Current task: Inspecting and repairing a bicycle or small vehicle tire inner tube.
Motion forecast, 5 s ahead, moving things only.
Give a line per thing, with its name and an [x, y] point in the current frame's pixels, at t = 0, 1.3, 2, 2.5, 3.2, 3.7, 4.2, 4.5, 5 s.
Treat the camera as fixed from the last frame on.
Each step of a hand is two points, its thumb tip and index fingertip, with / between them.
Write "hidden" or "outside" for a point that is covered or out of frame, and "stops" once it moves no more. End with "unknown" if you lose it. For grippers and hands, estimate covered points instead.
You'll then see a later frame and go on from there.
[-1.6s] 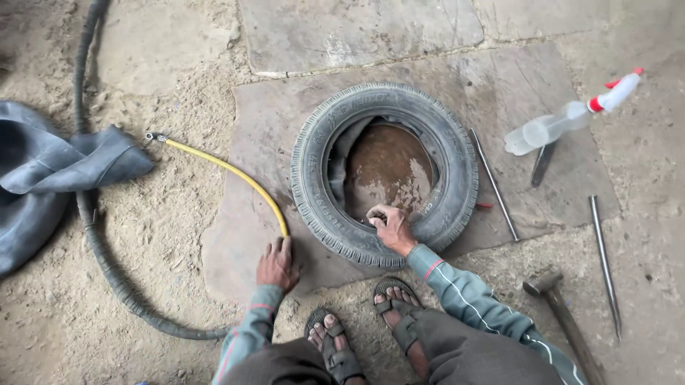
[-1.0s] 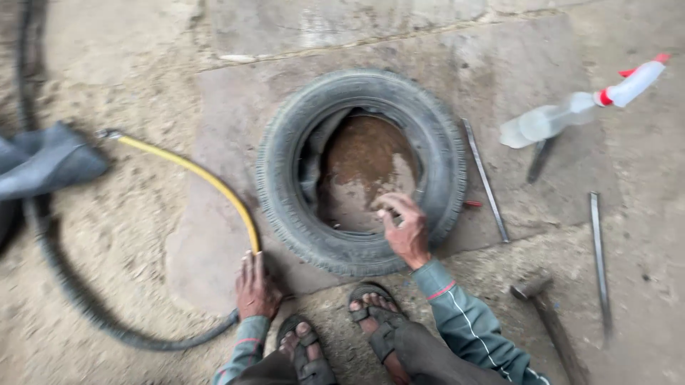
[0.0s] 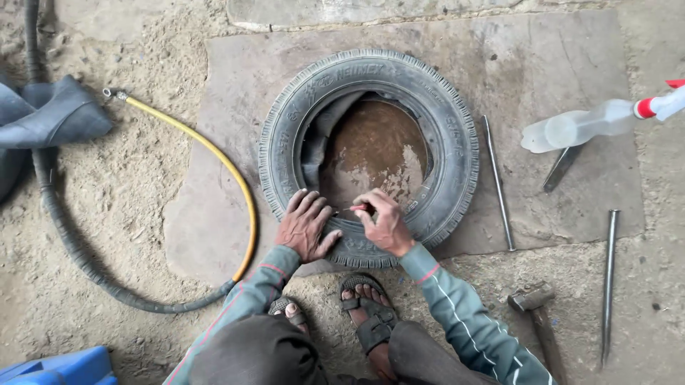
left hand: [340, 235]/[329, 208] [342, 222]/[340, 211] [342, 213]/[343, 213] [338, 220]/[343, 216] [340, 212]/[342, 210] stops
right hand: [361, 209]/[359, 204] [352, 209]/[349, 207] [354, 209]/[355, 207] [343, 214]/[359, 210] [351, 210]/[353, 206] [342, 208]/[354, 206] [343, 212]/[356, 207] [345, 210]/[355, 207] [356, 214]/[352, 207]

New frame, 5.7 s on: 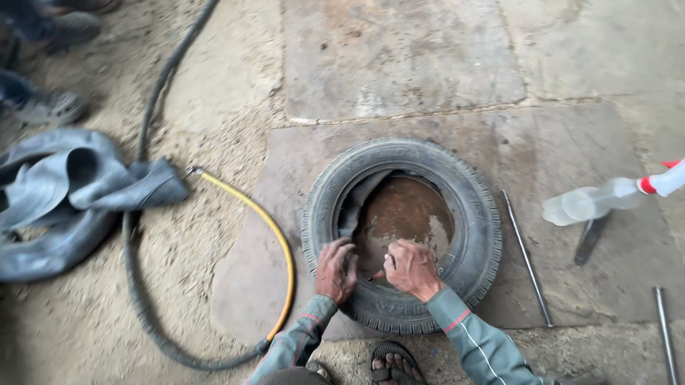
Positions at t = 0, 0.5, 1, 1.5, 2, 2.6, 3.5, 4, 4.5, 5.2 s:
black inner tube with valve: [350, 214] [350, 214] [350, 214] [350, 214] [350, 214] [350, 214] [362, 227] [349, 224] [352, 220] [354, 219]
yellow air hose with metal chuck: [270, 222] [261, 211] [263, 216] [310, 245] [391, 276] outside [394, 382] [387, 366] [391, 364] [395, 352]
small red valve tool: [377, 276] hidden hidden hidden hidden [510, 269] stops
left hand: [355, 261]/[355, 249] [290, 251]/[274, 241] [282, 248]/[277, 242] [315, 314]/[319, 311] [375, 335]/[377, 324] [349, 293]/[350, 283] [381, 282]/[381, 278] [366, 282]/[364, 271] [366, 270]/[376, 247] [345, 262]/[346, 240]
right hand: [384, 264]/[388, 266] [371, 265]/[373, 267] [369, 267]/[374, 273] [469, 270]/[471, 272] [432, 214]/[436, 203] [576, 383]/outside [391, 273]/[398, 280] [373, 271]/[383, 274] stops

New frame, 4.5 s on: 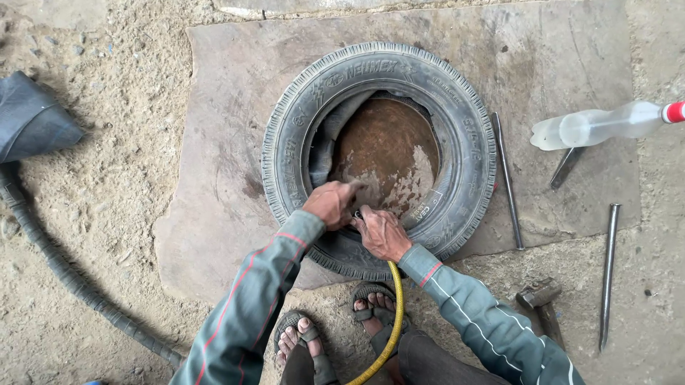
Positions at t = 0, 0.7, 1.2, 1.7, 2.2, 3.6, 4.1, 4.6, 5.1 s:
black inner tube with valve: [322, 155] [325, 153] [325, 153] [325, 153] [325, 153] [333, 150] [332, 149] [329, 153] [337, 156]
yellow air hose with metal chuck: [397, 332] [398, 315] [397, 313] [391, 343] [396, 338] [389, 324] [389, 324] [389, 315] [400, 335]
left hand: [349, 219]/[357, 188] [325, 219]/[324, 193] outside [337, 237]/[319, 200] [352, 271]/[347, 189] [354, 266]/[352, 194] [351, 239]/[351, 217] [343, 261]/[351, 223] [368, 217]/[368, 210]
right hand: [356, 221]/[365, 221] [356, 218]/[364, 217] [360, 208]/[364, 208] [357, 212]/[367, 211] [357, 217]/[366, 214] [361, 215]/[371, 213] [364, 219]/[378, 218] [403, 188]/[416, 192] [394, 206]/[402, 209]

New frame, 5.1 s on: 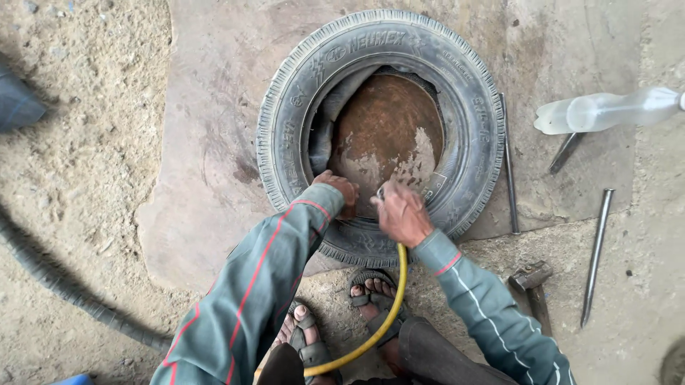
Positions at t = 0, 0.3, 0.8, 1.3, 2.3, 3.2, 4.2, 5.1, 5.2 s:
worn grey tire: [381, 138] [381, 138] [381, 138] [381, 138] [390, 129] [394, 124] [399, 126] stops
black inner tube with valve: [321, 137] [317, 146] [324, 140] [327, 141] [332, 137] [334, 134] [340, 131] [339, 135] [338, 138]
left hand: [352, 204]/[352, 196] [345, 207]/[347, 199] [353, 213]/[355, 197] [360, 213]/[360, 196] [397, 191]/[378, 197] [411, 184]/[372, 202] [413, 186]/[380, 193] [415, 191]/[387, 197] [415, 191]/[386, 194]
right hand: [382, 197]/[389, 199] [378, 210]/[387, 207] [373, 211]/[379, 209] [370, 212]/[375, 211] stops

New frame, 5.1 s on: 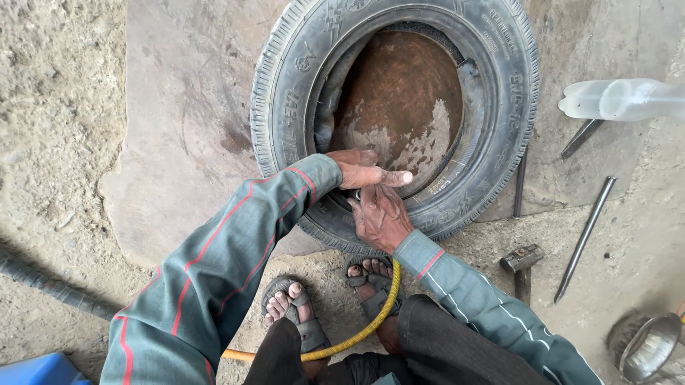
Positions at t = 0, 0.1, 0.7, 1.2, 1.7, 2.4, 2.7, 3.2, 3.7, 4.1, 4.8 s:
worn grey tire: [395, 107] [394, 109] [392, 109] [391, 111] [380, 115] [394, 103] [377, 99] [388, 118] [369, 113] [372, 105] [371, 99]
black inner tube with valve: [325, 115] [323, 119] [319, 124] [317, 128] [311, 134] [330, 111] [330, 111] [312, 103] [289, 102] [284, 94] [284, 94]
yellow air hose with metal chuck: [367, 332] [367, 332] [369, 332] [371, 334] [374, 339] [405, 337] [484, 255] stops
left hand: [407, 179]/[373, 181] [407, 179]/[372, 179] [407, 179]/[375, 178] [406, 177]/[371, 180] [399, 176]/[364, 183] [305, 235]/[320, 157] [265, 212]/[301, 167] [309, 148]/[204, 108] [281, 152]/[190, 111] [279, 146]/[183, 98] [286, 119]/[180, 77]
right hand: [354, 204]/[365, 194] [353, 204]/[364, 194] [349, 203]/[360, 197] [349, 206]/[359, 199] [342, 207]/[352, 200] [476, 218]/[495, 218] [335, 151]/[340, 125] [280, 129]/[285, 121] [274, 111]/[289, 113] [335, 254]/[340, 194] [346, 228]/[352, 182]

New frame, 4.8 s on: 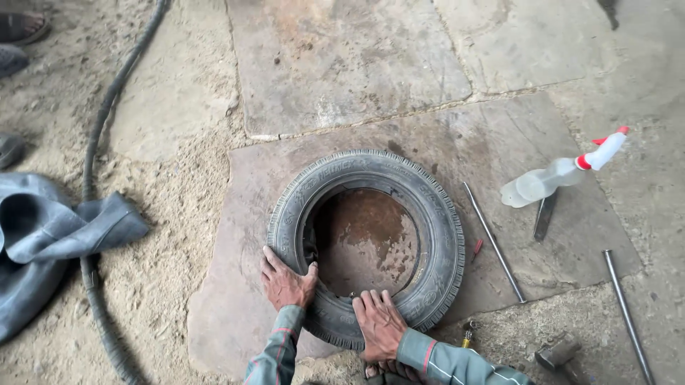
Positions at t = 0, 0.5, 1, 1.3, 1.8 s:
yellow air hose with metal chuck: [467, 342] [467, 342] [467, 342] [444, 351] outside
left hand: [315, 265]/[263, 246] [314, 265]/[261, 247] [303, 303]/[267, 288] [331, 345]/[312, 325] [335, 347]/[312, 327]
right hand: [363, 348]/[362, 306] [384, 331]/[404, 291] [443, 334]/[469, 321] [442, 326]/[444, 323] [352, 362]/[344, 294]

